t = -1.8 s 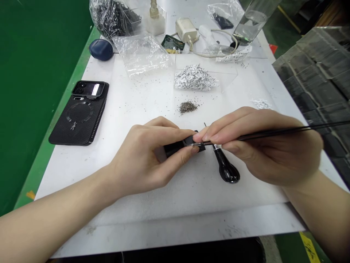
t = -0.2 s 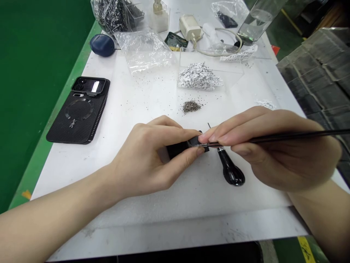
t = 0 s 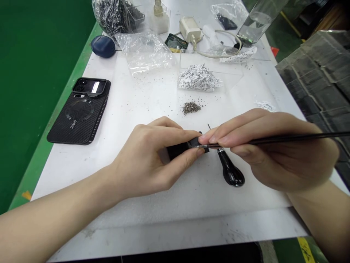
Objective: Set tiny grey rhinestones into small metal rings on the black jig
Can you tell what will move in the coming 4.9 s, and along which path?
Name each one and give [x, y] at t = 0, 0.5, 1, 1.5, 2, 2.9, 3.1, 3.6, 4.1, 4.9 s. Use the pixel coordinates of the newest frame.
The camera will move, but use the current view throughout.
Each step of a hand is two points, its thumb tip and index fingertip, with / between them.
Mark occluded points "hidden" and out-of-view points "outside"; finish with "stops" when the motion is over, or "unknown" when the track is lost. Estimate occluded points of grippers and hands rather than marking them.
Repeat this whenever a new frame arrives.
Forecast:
long black tweezers: [276, 140] [277, 140] [277, 139] [277, 139] [278, 137] [287, 137] [288, 133] [284, 135] [284, 133] [293, 137]
left hand: [198, 150]/[207, 147] [199, 150]/[210, 154] [199, 150]/[210, 150] [199, 150]/[209, 147] [199, 150]/[209, 150] [198, 149]/[209, 154] [198, 149]/[208, 153] [198, 149]/[206, 153] [197, 149]/[207, 152] [198, 150]/[211, 151]
right hand: [223, 153]/[219, 148] [224, 148]/[219, 150] [223, 146]/[219, 150] [222, 147]/[220, 148] [223, 145]/[220, 149] [220, 152]/[215, 149] [220, 150]/[217, 147] [220, 148]/[216, 146] [218, 152]/[214, 145] [222, 153]/[219, 150]

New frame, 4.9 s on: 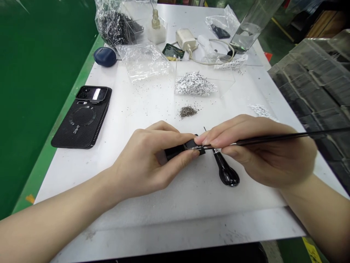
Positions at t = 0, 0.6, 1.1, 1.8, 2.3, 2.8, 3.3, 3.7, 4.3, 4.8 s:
long black tweezers: [272, 138] [261, 173] [262, 164] [340, 64] outside [277, 50] [334, 27] [242, 101] [244, 102] [281, 123]
small dark grey metal part: [190, 145] [190, 145] [190, 145] [185, 142] [187, 143] [181, 145] [187, 142] [189, 145] stops
left hand: [194, 152]/[206, 153] [193, 152]/[202, 155] [194, 152]/[203, 155] [190, 151]/[196, 141] [192, 151]/[198, 142] [187, 151]/[190, 142] [194, 149]/[197, 142] [192, 150]/[204, 145] stops
right hand: [215, 154]/[211, 151] [204, 171]/[195, 167] [218, 159]/[202, 159] [276, 92]/[271, 99] [284, 26]/[290, 33] [250, 54]/[247, 55] [261, 50]/[259, 54] [206, 110]/[203, 110] [206, 112]/[202, 112] [223, 144]/[220, 143]

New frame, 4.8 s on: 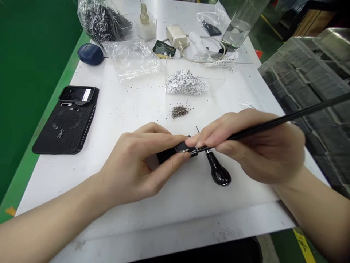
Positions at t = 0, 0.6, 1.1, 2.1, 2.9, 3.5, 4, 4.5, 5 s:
long black tweezers: [268, 125] [257, 142] [257, 139] [227, 152] stops
awl with black bulb handle: [215, 165] [215, 165] [215, 165] [215, 165] hidden [229, 124] [235, 134] [216, 160] [216, 160]
small dark grey metal part: [182, 147] [182, 148] [181, 147] [185, 149] [189, 151] [188, 151] [187, 151] hidden hidden
left hand: [185, 153]/[197, 147] [185, 154]/[199, 156] [184, 155]/[197, 157] [187, 157]/[197, 147] [190, 160]/[201, 156] [189, 160]/[199, 164] [190, 160]/[202, 138] [183, 137]/[205, 134] [187, 48]/[187, 25]
right hand: [212, 146]/[208, 147] [204, 151]/[193, 160] [202, 155]/[198, 151] [227, 130]/[209, 134] unknown

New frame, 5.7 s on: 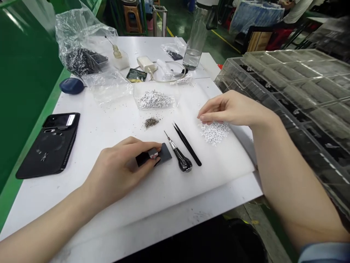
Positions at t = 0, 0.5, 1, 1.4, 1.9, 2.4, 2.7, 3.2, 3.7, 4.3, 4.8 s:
long black tweezers: [188, 145] [188, 145] [188, 145] [188, 145] [188, 145] [188, 145] [194, 138] [191, 109] [183, 112] [182, 116] [182, 117]
tiny white plastic piece: hidden [168, 140] [168, 134] [150, 150] [156, 154] [159, 157] stops
left hand: [153, 155]/[162, 147] [156, 156]/[161, 145] [157, 155]/[162, 145] [154, 154]/[162, 145] [159, 161]/[170, 153] [157, 159]/[168, 153] [156, 161]/[168, 154] [157, 160]/[168, 152] [157, 160]/[169, 153] [157, 160]/[169, 150] [158, 160]/[172, 148]
right hand: [200, 119]/[199, 120] [166, 139]/[168, 138] [163, 137]/[167, 134] [155, 151]/[153, 154] [157, 155]/[163, 149] [175, 137]/[181, 128] [181, 125]/[183, 120] [164, 102]/[163, 105] [159, 123]/[159, 121] [160, 125]/[157, 123] [162, 125]/[157, 123]

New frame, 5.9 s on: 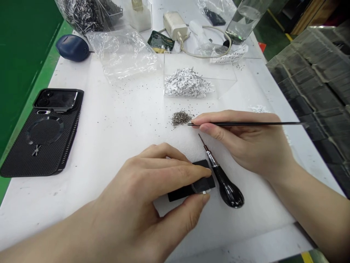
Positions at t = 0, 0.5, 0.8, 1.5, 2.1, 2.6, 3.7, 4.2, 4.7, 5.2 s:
small dark grey metal part: [201, 186] [201, 185] [201, 185] [202, 185] [197, 180] stops
tiny white plastic piece: [206, 192] [206, 191] [207, 192] [206, 192] [202, 186] stops
left hand: [200, 192]/[230, 183] [202, 192]/[230, 182] [200, 190]/[224, 179] [202, 192]/[222, 178] [197, 191]/[212, 177] [199, 190]/[216, 191] [201, 191]/[219, 196] [201, 192]/[218, 195] [202, 193]/[223, 197] [201, 192]/[217, 193]

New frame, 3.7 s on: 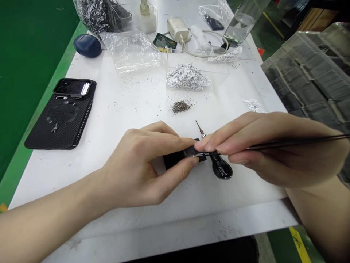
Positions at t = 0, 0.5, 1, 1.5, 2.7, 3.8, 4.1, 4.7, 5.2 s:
long black tweezers: [276, 145] [274, 146] [274, 143] [276, 142] [289, 126] [235, 105] stops
left hand: [194, 159]/[208, 162] [194, 159]/[208, 162] [195, 160]/[211, 162] [194, 160]/[207, 161] [192, 159]/[209, 160] [191, 158]/[203, 153] [195, 157]/[209, 153] [193, 158]/[211, 154] [194, 159]/[207, 154]
right hand: [217, 156]/[221, 162] [219, 157]/[218, 160] [221, 160]/[220, 159] [216, 160]/[219, 163] [218, 153]/[217, 159] [198, 109]/[194, 109] stops

